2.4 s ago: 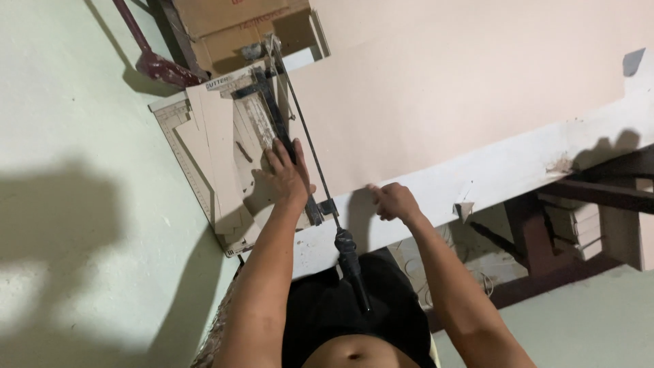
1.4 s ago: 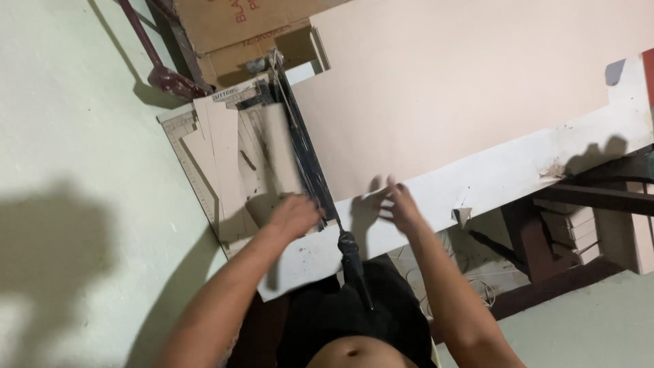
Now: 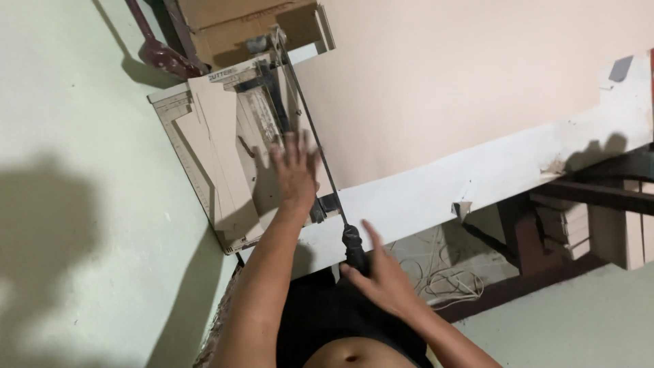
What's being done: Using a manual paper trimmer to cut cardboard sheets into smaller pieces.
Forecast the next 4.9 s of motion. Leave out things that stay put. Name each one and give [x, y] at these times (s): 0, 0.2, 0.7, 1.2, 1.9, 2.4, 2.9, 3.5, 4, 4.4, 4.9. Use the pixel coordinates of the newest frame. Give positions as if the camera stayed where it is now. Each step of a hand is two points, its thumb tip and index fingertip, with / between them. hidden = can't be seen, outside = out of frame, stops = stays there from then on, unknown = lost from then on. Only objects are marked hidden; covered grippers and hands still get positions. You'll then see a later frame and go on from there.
large beige cardboard sheet: [450, 94] [450, 94] [450, 94] [440, 115] [444, 94] [444, 94] [444, 94] [424, 97] [428, 92] [428, 92] [444, 111]
trimmer blade arm with black handle: [334, 190] [338, 190] [338, 190] [338, 190] [334, 182] [330, 176] [337, 190] [337, 190] [331, 182] [339, 190] [339, 190]
beige cardboard strip: [300, 123] [306, 132] [229, 146] [225, 144] [225, 144] [225, 144] [225, 144] hidden hidden hidden hidden
beige cardboard strip: hidden hidden hidden hidden hidden [303, 127] [272, 147] [225, 147] [225, 147] [225, 147] hidden
beige cardboard strip: hidden hidden hidden hidden hidden hidden hidden hidden hidden [305, 125] [207, 157]
left hand: [312, 184]/[314, 146] [310, 189]/[322, 174] [279, 209]/[278, 201] [304, 181]/[299, 152] [316, 184]/[297, 138] [321, 183]/[300, 137] [305, 215]/[301, 218] [319, 172]/[303, 135] [318, 184]/[297, 135] [323, 179]/[320, 148] [264, 208]/[271, 207]
right hand: [348, 267]/[363, 221] [371, 209]/[377, 201] [396, 179]/[398, 175] [380, 192]/[379, 199] [342, 255]/[353, 212] [350, 241]/[351, 211] [403, 162]/[412, 171] [382, 171]/[380, 180] [336, 254]/[354, 213] [348, 255]/[364, 217] [403, 170]/[404, 179]

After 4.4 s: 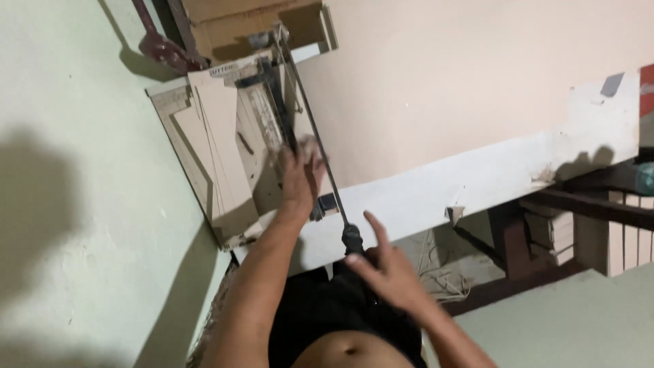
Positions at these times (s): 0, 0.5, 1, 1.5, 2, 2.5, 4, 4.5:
large beige cardboard sheet: [431, 100] [441, 119] [422, 106] [424, 104] [424, 104] [441, 125] [417, 114] [405, 118]
beige cardboard strip: [305, 128] [205, 157] [199, 147] stops
beige cardboard strip: hidden hidden hidden hidden [305, 126] [242, 152] [226, 149] hidden
beige cardboard strip: hidden hidden hidden hidden hidden hidden [283, 143] [219, 150]
left hand: [319, 181]/[317, 150] [260, 208]/[267, 208] [319, 173]/[299, 127] [312, 175]/[297, 124] [318, 176]/[304, 140] [277, 219]/[280, 225] [306, 209]/[302, 211] [311, 180]/[300, 149]
right hand: [344, 259]/[360, 221] [399, 175]/[400, 184] [374, 177]/[370, 188] [342, 247]/[348, 216] [369, 233]/[374, 210] [399, 185]/[398, 192] [393, 177]/[396, 184] [378, 182]/[375, 191]

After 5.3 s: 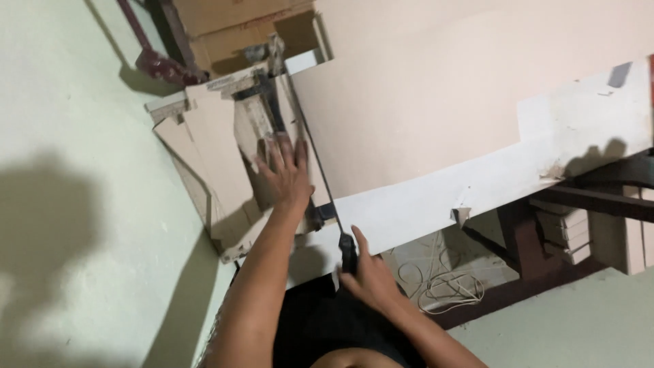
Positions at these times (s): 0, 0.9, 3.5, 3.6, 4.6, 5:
large beige cardboard sheet: [411, 110] [393, 121] hidden [433, 88] [391, 127] [387, 115]
bunch of beige cardboard strips: [211, 166] [211, 166] [200, 159] [205, 161] [221, 158] [216, 157]
left hand: [312, 187]/[303, 146] [290, 203]/[291, 183] [240, 177]/[200, 160] [250, 183]/[195, 175] [263, 192]/[234, 173] [314, 191]/[291, 149]
right hand: [340, 271]/[355, 227] [379, 188]/[377, 197] unknown

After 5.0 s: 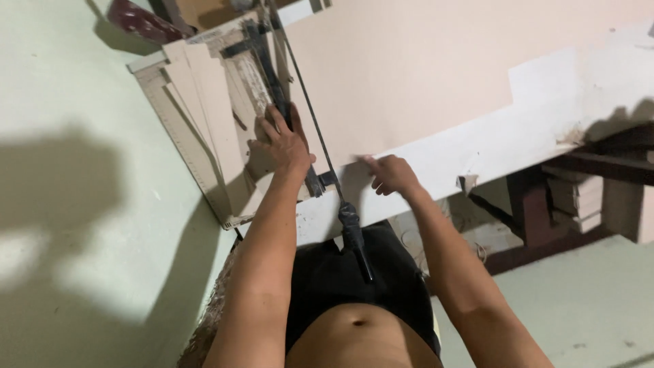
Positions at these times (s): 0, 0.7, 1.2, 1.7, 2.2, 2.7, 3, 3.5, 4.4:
large beige cardboard sheet: [393, 74] [403, 69] [411, 98] [397, 81] [386, 76] [386, 76] [396, 81] [383, 75] [380, 88]
beige cardboard strip: hidden [301, 96] [213, 110] hidden hidden hidden hidden hidden hidden
beige cardboard strip: hidden hidden hidden hidden hidden [299, 110] [240, 120] [233, 140] [233, 140]
left hand: [313, 158]/[288, 112] [316, 140]/[321, 127] [255, 179]/[253, 167] [277, 132]/[233, 95] [312, 154]/[288, 100] [323, 156]/[325, 144] [279, 190]/[281, 194] [317, 156]/[293, 110] [311, 160]/[290, 103]
right hand: [366, 153]/[367, 168] [347, 236]/[363, 195] [409, 153]/[410, 160] [384, 146]/[380, 156] [333, 239]/[350, 196] [367, 206]/[363, 192] [400, 140]/[403, 146] [375, 151]/[373, 163] [347, 224]/[348, 190]

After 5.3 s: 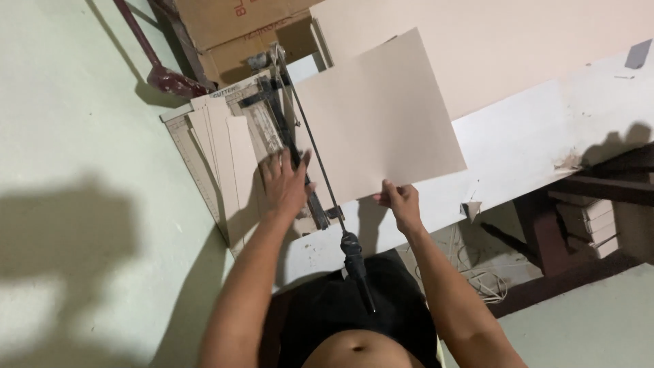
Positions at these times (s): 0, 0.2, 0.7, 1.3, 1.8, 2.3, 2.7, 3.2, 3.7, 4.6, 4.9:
large beige cardboard sheet: [374, 121] [371, 117] [367, 117] [367, 117] [379, 123] [367, 117] [361, 113] stops
trimmer blade arm with black handle: [333, 200] [333, 200] [333, 188] [337, 196] [337, 196] [337, 196] [337, 196] [335, 180] [336, 196] [336, 196] [332, 185]
beige cardboard strip: hidden hidden hidden [291, 151] [254, 172] hidden hidden hidden hidden hidden hidden
beige cardboard strip: hidden hidden hidden hidden hidden hidden hidden [308, 134] [279, 145] hidden hidden
left hand: [314, 186]/[304, 158] [324, 183]/[302, 138] [317, 181]/[297, 136] [312, 209]/[314, 213] [272, 186]/[226, 158] [250, 173]/[220, 149] [323, 183]/[300, 136] [320, 183]/[299, 136] [307, 214]/[311, 213] [319, 182]/[293, 136] [320, 181]/[297, 131]
right hand: [386, 183]/[384, 188] [383, 177]/[381, 183] [348, 256]/[355, 222] [382, 224]/[387, 204] [402, 167]/[405, 174] [383, 177]/[381, 183] [377, 175]/[378, 190] [356, 243]/[357, 214] [393, 180]/[396, 181] [357, 202]/[364, 194] [358, 248]/[357, 216]

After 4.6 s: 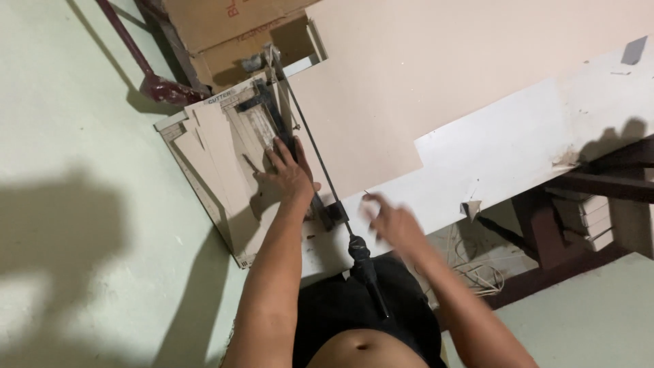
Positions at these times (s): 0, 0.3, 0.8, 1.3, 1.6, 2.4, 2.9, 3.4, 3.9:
large beige cardboard sheet: [349, 125] [349, 125] [349, 125] [348, 147] [341, 129] [348, 125] [356, 143] [336, 138] [341, 130]
trimmer blade arm with black handle: [337, 204] [332, 190] [338, 201] [338, 201] [338, 201] [340, 201] [342, 200] [342, 200] [337, 184]
beige cardboard strip: hidden [303, 147] [303, 155] [226, 161] [226, 161] [226, 161] hidden hidden hidden
beige cardboard strip: hidden hidden hidden hidden hidden [304, 139] [240, 159] [241, 166] [241, 166]
left hand: [319, 187]/[291, 141] [320, 186]/[295, 137] [330, 202]/[331, 207] [304, 192]/[299, 167] [322, 189]/[297, 145] [328, 190]/[325, 183] [290, 209]/[294, 198] [323, 192]/[300, 151] [324, 193]/[300, 147]
right hand: [359, 210]/[366, 201] [361, 253]/[358, 221] [379, 204]/[383, 205] [380, 189]/[377, 195] [367, 183]/[371, 201] [368, 245]/[372, 217] [405, 181]/[407, 161] [384, 179]/[384, 158] [361, 249]/[358, 218]

